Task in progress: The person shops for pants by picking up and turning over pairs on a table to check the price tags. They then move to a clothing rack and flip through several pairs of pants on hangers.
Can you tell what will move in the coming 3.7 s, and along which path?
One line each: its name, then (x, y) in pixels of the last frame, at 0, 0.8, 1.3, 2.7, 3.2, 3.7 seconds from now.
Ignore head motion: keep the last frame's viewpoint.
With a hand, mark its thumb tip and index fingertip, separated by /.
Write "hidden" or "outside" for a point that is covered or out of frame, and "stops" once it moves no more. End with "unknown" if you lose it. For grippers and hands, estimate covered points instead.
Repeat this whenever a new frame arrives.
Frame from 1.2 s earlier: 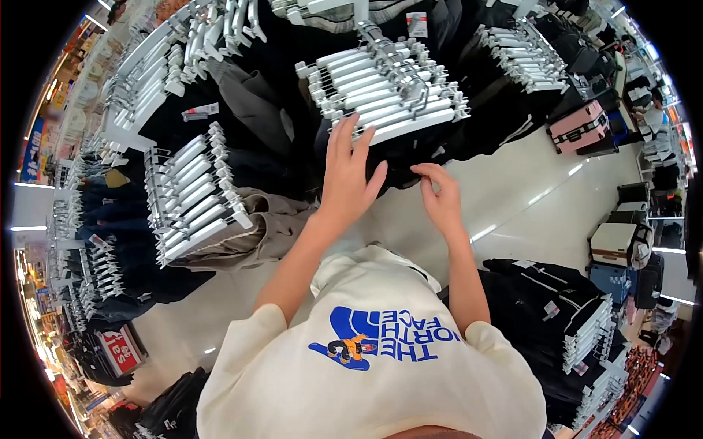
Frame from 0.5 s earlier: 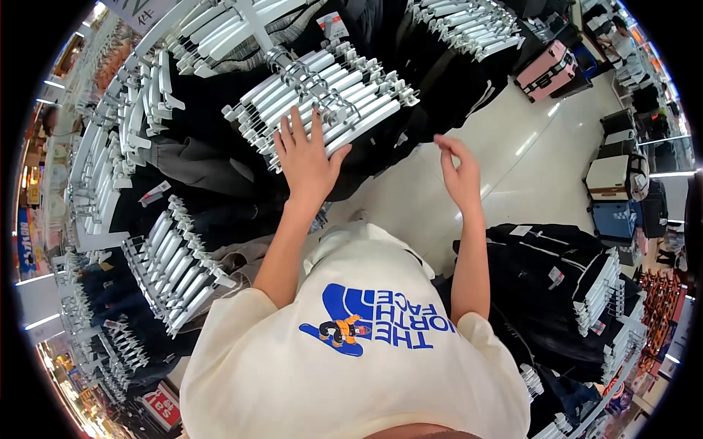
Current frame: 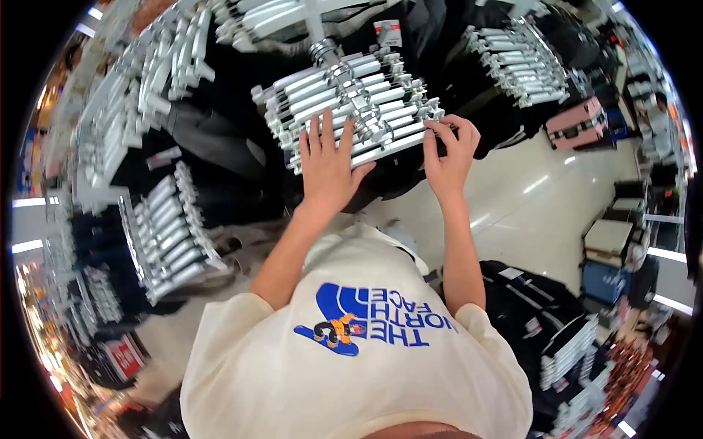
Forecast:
black pants on a white clip hanger: (387, 156) (376, 161) (370, 165) (364, 185) (389, 201) (389, 201)
black pants on a white clip hanger: (381, 140) (381, 140) (381, 140) (363, 154) (370, 164) (374, 164)
left hand: (369, 163)/(348, 123) (358, 150)/(341, 128) (357, 141)/(333, 112) (349, 139)/(335, 111) (352, 147)/(331, 107) (354, 151)/(342, 132)
right hand: (431, 133)/(429, 124) (419, 138)/(417, 126) (415, 144)/(407, 133) (406, 145)/(387, 127) (414, 151)/(397, 139) (414, 148)/(396, 135)

